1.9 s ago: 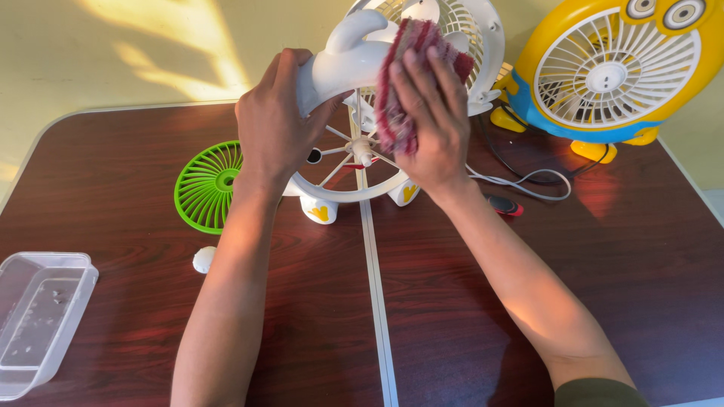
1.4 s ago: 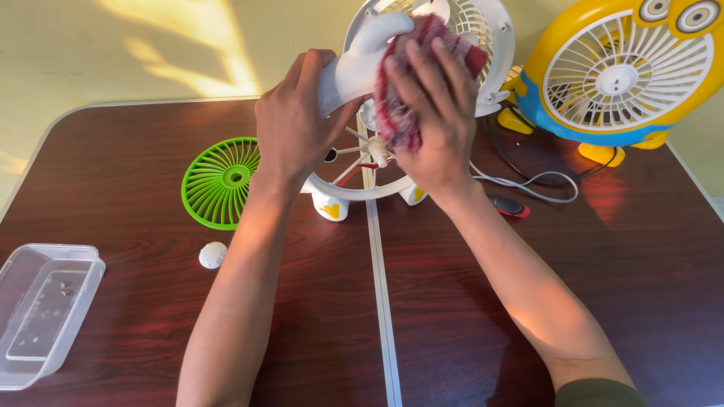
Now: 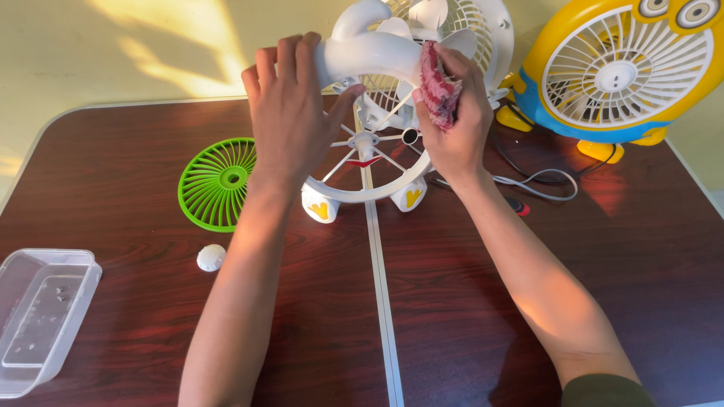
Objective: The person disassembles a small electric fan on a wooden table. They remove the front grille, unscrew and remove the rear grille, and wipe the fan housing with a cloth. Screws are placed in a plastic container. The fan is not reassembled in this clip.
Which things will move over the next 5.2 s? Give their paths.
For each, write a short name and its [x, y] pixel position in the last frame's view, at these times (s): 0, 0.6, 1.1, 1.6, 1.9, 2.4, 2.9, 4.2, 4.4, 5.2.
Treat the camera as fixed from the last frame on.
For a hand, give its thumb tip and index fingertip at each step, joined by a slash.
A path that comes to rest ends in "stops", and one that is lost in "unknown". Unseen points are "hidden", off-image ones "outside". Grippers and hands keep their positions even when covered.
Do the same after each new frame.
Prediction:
white round fan housing with feet: [365, 119] [334, 116] [340, 115] [370, 118] [362, 120] [368, 120] [376, 125] [377, 118] [377, 118] [370, 120]
red and pink striped cloth: [439, 87] [411, 99] [430, 78] [407, 71] [431, 65] [425, 64] [423, 67] [406, 50] [405, 52] [360, 47]
left hand: [364, 91]/[314, 38] [359, 88]/[384, 48] [322, 74]/[328, 20] [340, 80]/[339, 28] [334, 81]/[340, 25] [347, 80]/[355, 24] [369, 98]/[401, 42] [336, 104]/[353, 25] [347, 97]/[361, 18] [392, 82]/[369, 13]
right hand: [416, 89]/[439, 47] [396, 110]/[413, 62] [412, 94]/[437, 42] [380, 122]/[380, 70] [406, 94]/[418, 40] [396, 106]/[407, 54] [407, 105]/[418, 90] [435, 91]/[459, 28] [431, 91]/[457, 29] [417, 93]/[473, 34]

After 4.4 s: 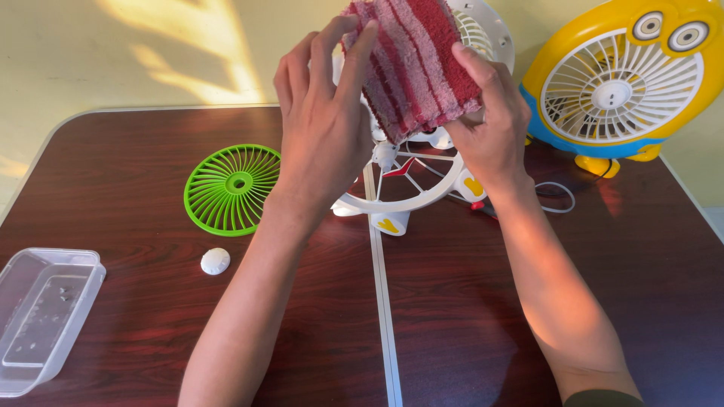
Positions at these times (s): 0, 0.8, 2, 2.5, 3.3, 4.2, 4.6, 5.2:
red and pink striped cloth: [409, 66] [367, 60] [374, 62] [355, 66] [360, 61] [396, 76] [420, 74] [429, 72]
left hand: [353, 106]/[369, 33] [396, 93]/[376, 28] [420, 121]/[388, 48] [422, 115]/[347, 32] [414, 124]/[372, 39] [428, 155]/[414, 61] [350, 69]/[258, 16] [325, 59]/[312, 90]
right hand: [433, 103]/[458, 45] [420, 104]/[474, 49] [420, 106]/[475, 40] [420, 106]/[469, 46] [415, 108]/[464, 44] [411, 116]/[419, 69] [428, 110]/[452, 53] [414, 139]/[452, 40]

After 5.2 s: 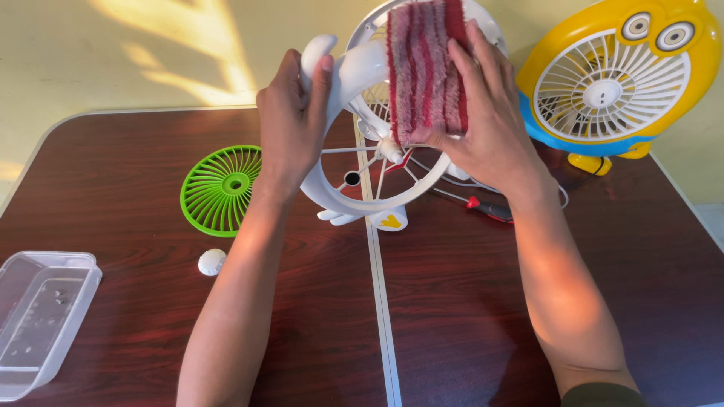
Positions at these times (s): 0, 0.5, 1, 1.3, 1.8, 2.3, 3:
white round fan housing with feet: [382, 127] [408, 131] [409, 131] [407, 130] [406, 130] [409, 127] [406, 122]
red and pink striped cloth: [430, 72] [417, 80] [456, 76] [439, 80] [430, 82] [459, 76] [454, 81]
left hand: [327, 59]/[313, 89] [370, 79]/[353, 89] [378, 82]/[359, 91] [380, 85]/[361, 86] [385, 86]/[363, 84] [372, 78]/[354, 87] [358, 79]/[348, 77]
right hand: [415, 138]/[452, 40] [386, 123]/[393, 63] [453, 71]/[467, 31] [416, 93]/[415, 48] [399, 94]/[407, 45] [477, 52]/[472, 32] [467, 64]/[468, 30]

